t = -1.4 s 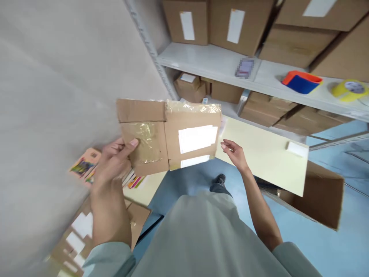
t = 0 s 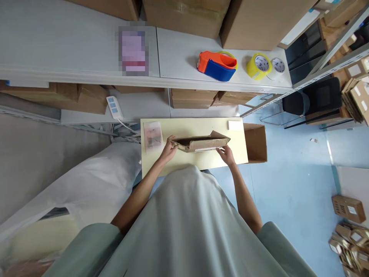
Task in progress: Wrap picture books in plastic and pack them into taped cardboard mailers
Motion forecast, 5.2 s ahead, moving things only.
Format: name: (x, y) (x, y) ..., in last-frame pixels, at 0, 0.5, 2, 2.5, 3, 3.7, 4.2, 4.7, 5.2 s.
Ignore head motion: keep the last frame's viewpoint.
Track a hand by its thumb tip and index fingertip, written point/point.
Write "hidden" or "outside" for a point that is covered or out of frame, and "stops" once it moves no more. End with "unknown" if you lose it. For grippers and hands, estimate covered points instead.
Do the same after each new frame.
right hand: (215, 147)/(217, 144) (223, 141)/(219, 145) (219, 135)/(216, 138) (219, 138)/(217, 139) (220, 136)/(216, 139) (218, 138)/(215, 139) (217, 138)/(216, 140) (226, 105)/(226, 99) (210, 67)/(222, 61)

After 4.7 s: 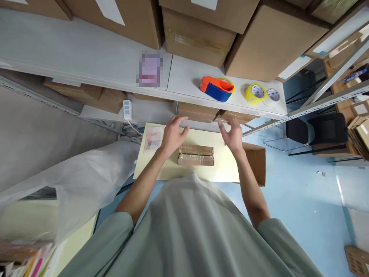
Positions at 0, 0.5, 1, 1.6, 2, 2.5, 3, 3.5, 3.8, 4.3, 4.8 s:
small cardboard box with white labels: (196, 155) (196, 155) (196, 155) (185, 157) (191, 155) (199, 154) (201, 155) (201, 156) (204, 158) (199, 161) (197, 161)
orange and blue tape dispenser: (217, 88) (216, 88) (196, 136) (192, 153) (194, 159) (193, 153) (190, 152) (194, 154) (214, 156) (216, 162) (216, 163)
left hand: (187, 127)/(189, 119) (194, 110)/(197, 103) (167, 138)/(169, 131) (168, 147)/(170, 148) (165, 152)/(167, 156) (176, 152)/(175, 156) (181, 154)/(180, 152) (189, 159)/(189, 152) (188, 160)/(189, 151) (184, 160)/(186, 151) (187, 151)/(186, 152)
right hand: (219, 123)/(221, 117) (210, 89)/(222, 86) (194, 146)/(202, 134) (190, 163)/(195, 149) (187, 161)/(205, 161) (181, 154)/(204, 156) (177, 153)/(201, 156) (184, 156)/(205, 158) (206, 157)/(223, 159) (212, 162)/(223, 166) (214, 162)/(223, 166)

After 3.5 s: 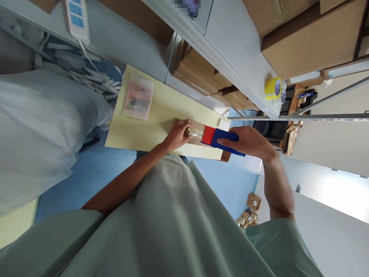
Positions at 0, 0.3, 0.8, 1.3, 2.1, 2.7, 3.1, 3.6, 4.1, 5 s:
small cardboard box with white labels: (194, 132) (197, 136) (193, 138) (193, 138) (188, 128) (192, 130) (192, 133) stops
orange and blue tape dispenser: (221, 139) (229, 142) (218, 144) (217, 145) (226, 142) (212, 140) (230, 129) (258, 63) (248, 64) (250, 63)
left hand: (190, 136)/(192, 128) (189, 137)/(191, 127) (185, 136)/(188, 127) (190, 127)/(187, 128) (177, 116)/(175, 119) (178, 120)/(175, 122) (193, 116)/(194, 111) (257, 90)/(263, 85) (221, 97)/(225, 92) (181, 128)/(178, 130)
right hand: (215, 140)/(232, 145) (223, 142)/(237, 147) (215, 145)/(223, 149) (215, 144)/(221, 149) (223, 143)/(229, 146) (209, 140)/(211, 142) (229, 132)/(231, 132) (252, 75)/(259, 63) (247, 83)/(253, 69) (210, 137)/(204, 140)

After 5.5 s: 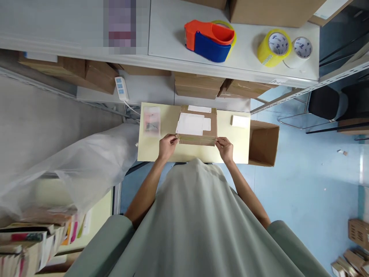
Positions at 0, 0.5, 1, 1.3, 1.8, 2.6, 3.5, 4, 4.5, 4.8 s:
small cardboard box with white labels: (197, 125) (196, 132) (198, 130) (199, 127) (199, 131) stops
left hand: (178, 139)/(180, 138) (175, 138)/(178, 133) (177, 127)/(180, 126) (180, 130)/(181, 131) (190, 138)/(179, 130) (183, 136)/(181, 134) (187, 145)/(182, 129) (152, 131)/(147, 126) (152, 128)/(148, 130) (150, 132)/(149, 131)
right hand: (214, 140)/(213, 138) (217, 136)/(215, 136) (219, 130)/(215, 132) (221, 132)/(215, 136) (203, 136)/(214, 136) (217, 136)/(212, 132) (212, 130)/(213, 121) (166, 127)/(167, 123) (158, 128)/(159, 126) (154, 132)/(154, 127)

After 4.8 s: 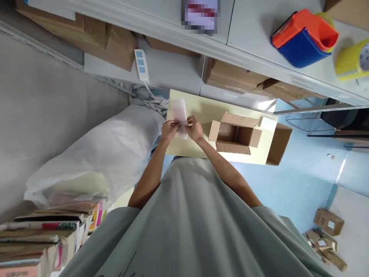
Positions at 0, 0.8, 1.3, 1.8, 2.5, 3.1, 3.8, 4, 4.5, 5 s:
small plastic-wrapped picture book: (180, 119) (249, 127) (235, 135) (230, 136) (237, 136) (237, 136) hidden hidden hidden hidden
left hand: (180, 124)/(179, 123) (245, 126)/(248, 118) (231, 132)/(235, 133) (224, 134)/(230, 134) (218, 136)/(211, 127) (222, 140)/(221, 130) (220, 133)/(221, 125) (218, 132)/(219, 128) (214, 130)/(214, 128) (213, 129)/(214, 128)
right hand: (187, 125)/(185, 120) (257, 132)/(249, 125) (244, 134)/(235, 130) (239, 135)/(229, 131) (265, 140)/(257, 138) (242, 143)/(241, 137) (252, 134)/(249, 130) (251, 135)/(246, 134) (243, 137)/(241, 135) (246, 134)/(243, 135)

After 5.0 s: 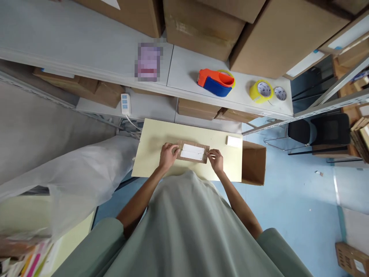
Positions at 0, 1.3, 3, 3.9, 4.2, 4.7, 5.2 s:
small cardboard box with white labels: (193, 152) (159, 151) hidden (181, 150) (183, 151) (191, 151) (191, 152)
orange and blue tape dispenser: (216, 82) (199, 129) (176, 149) (175, 152) (178, 152) (202, 153) (208, 156)
left hand: (178, 148)/(179, 147) (154, 131)/(159, 123) unknown
right hand: (208, 150)/(208, 152) (192, 143)/(202, 128) (168, 149)/(185, 155) (165, 151)/(185, 156) (169, 152)/(187, 155) (194, 154)/(210, 157) (205, 156)/(214, 160)

